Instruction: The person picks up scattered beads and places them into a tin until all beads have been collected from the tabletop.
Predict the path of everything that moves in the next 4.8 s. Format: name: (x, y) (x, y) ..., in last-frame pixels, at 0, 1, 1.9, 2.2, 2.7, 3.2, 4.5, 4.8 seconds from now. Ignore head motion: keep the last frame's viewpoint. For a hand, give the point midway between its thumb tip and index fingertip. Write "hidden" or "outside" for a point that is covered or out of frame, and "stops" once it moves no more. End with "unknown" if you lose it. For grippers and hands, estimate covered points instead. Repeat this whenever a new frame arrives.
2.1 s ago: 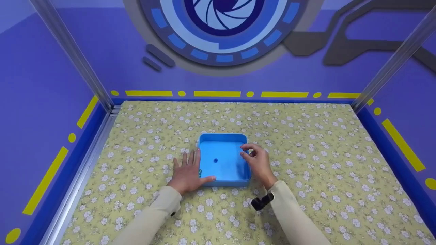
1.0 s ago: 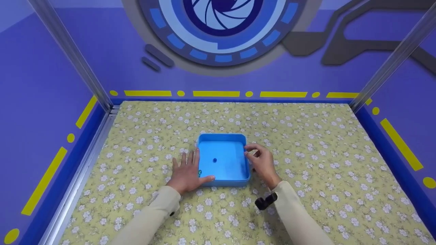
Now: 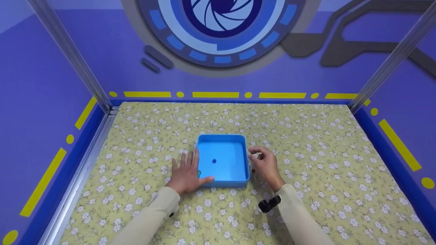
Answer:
right hand: (251, 155) (255, 159) (256, 166) (255, 168) (255, 170) stops

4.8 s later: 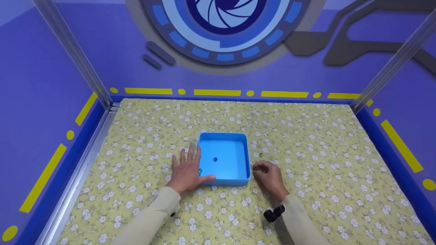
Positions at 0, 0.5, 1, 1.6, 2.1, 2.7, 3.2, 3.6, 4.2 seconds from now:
dark red bead: (254, 168) (255, 165) (254, 163) (254, 162) (253, 161) (252, 160) (250, 159) (248, 158) (245, 155)
right hand: (256, 171) (256, 168) (255, 166) (255, 164) (255, 162) (253, 161) (251, 160) (249, 159) (246, 157)

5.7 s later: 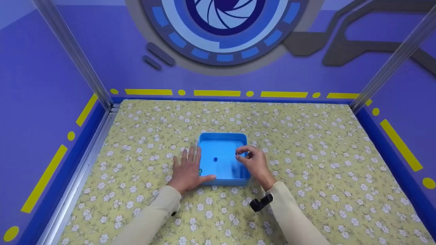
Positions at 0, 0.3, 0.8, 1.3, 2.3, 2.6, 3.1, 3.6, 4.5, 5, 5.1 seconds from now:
dark red bead: (237, 154) (236, 154) (234, 154) (203, 170) stops
right hand: (238, 156) (237, 156) (235, 156) (234, 156) (240, 155) (242, 155) (244, 155) (247, 155) (251, 154) (254, 155) (255, 155)

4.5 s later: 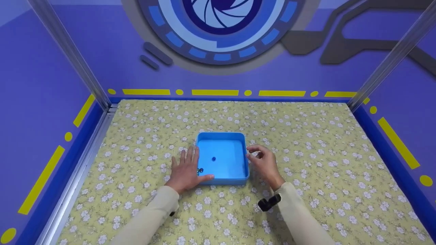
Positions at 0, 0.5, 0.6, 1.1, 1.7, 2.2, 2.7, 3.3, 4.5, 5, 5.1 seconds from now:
right hand: (250, 154) (253, 154) (253, 154) (256, 156) (259, 157) stops

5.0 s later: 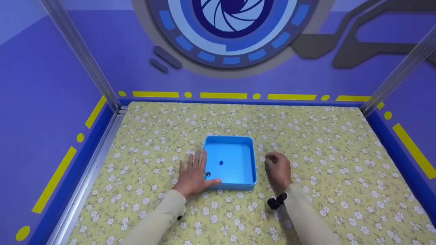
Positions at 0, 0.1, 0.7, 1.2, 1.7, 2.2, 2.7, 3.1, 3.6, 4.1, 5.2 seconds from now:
clear greenish glass bead: (267, 159) (267, 159) (267, 159) (268, 159) (268, 159) (268, 156) (266, 155) (265, 153) (262, 152) (259, 150) (254, 148)
right hand: (268, 161) (268, 161) (268, 162) (268, 162) (269, 162) (268, 159) (267, 158) (266, 157) (264, 154) (261, 152) (256, 149)

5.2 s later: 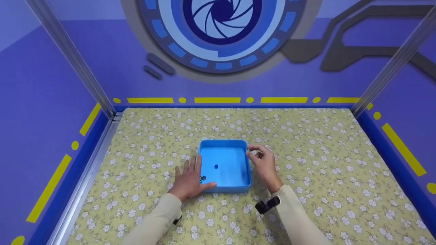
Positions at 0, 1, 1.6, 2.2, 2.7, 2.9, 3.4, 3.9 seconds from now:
clear greenish glass bead: (248, 150) (243, 152) (239, 153) (236, 154) (234, 155) (233, 155) (230, 157) (228, 157)
right hand: (249, 152) (244, 153) (240, 155) (237, 156) (235, 157) (234, 157) (231, 158) (229, 159)

